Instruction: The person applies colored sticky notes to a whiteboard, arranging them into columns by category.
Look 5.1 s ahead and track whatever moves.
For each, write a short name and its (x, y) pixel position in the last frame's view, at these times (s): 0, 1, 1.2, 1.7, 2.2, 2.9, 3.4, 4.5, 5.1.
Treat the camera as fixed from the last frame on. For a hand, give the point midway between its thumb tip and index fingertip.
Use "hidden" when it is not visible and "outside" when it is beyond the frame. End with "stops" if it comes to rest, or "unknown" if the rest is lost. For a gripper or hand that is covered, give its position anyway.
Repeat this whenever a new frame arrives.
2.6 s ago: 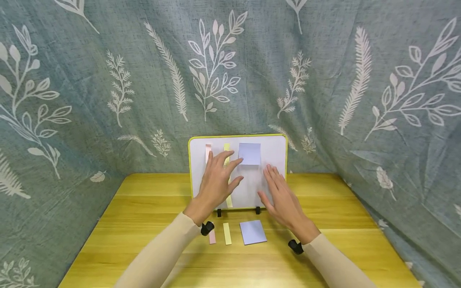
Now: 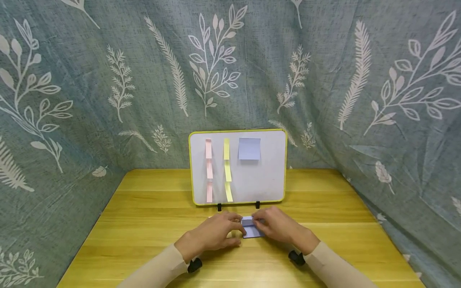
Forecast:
blue square sticky note: (249, 222) (252, 213) (253, 211) (258, 203) (262, 181) (249, 171) stops
left hand: (248, 235) (250, 236) (250, 236) (250, 237) (251, 236) (251, 223) (243, 176) (245, 148) (245, 147)
right hand: (257, 220) (260, 206) (260, 204) (267, 195) (272, 182) (260, 177) (256, 174) stops

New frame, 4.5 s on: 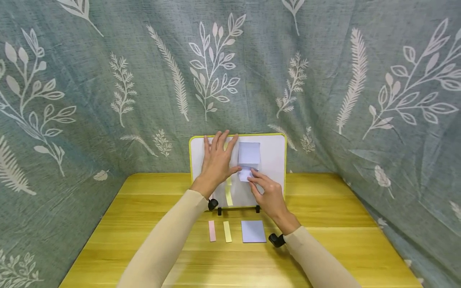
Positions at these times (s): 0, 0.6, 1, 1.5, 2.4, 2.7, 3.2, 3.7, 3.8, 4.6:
left hand: (244, 151) (244, 150) (245, 150) (244, 150) (245, 150) (245, 151) (245, 151) (245, 151) (245, 151) (249, 167)
right hand: (254, 179) (254, 180) (254, 180) (252, 182) (245, 182) (245, 183) (253, 181) (262, 179) (262, 180) (264, 191)

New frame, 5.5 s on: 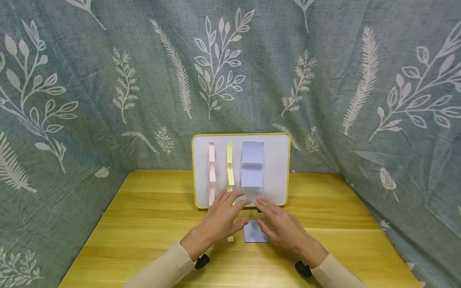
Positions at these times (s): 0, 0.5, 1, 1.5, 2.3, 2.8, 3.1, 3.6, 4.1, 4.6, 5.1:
blue square sticky note: (254, 231) (254, 231) (254, 231) (254, 231) (253, 231) (254, 231) (253, 229) (252, 229) (253, 222) (254, 218) (257, 215)
left hand: (254, 208) (254, 225) (251, 233) (251, 233) (251, 232) (250, 233) (251, 232) (252, 229) (251, 226) (252, 231) (252, 232)
right hand: (262, 210) (259, 221) (258, 228) (256, 230) (256, 231) (257, 230) (258, 229) (257, 229) (260, 218) (262, 212) (268, 207)

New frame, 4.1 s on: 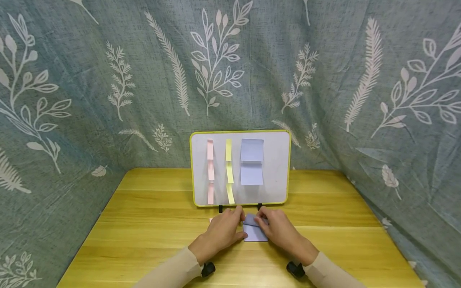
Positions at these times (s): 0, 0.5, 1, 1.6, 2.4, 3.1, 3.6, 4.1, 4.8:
blue square sticky note: (252, 221) (254, 217) (257, 213) (280, 191) (257, 196) (251, 192) (250, 192) (251, 194) (251, 196)
left hand: (250, 225) (251, 230) (251, 231) (252, 231) (252, 228) (247, 205) stops
right hand: (260, 217) (262, 211) (268, 206) (289, 189) (269, 200) (261, 197) (259, 197) stops

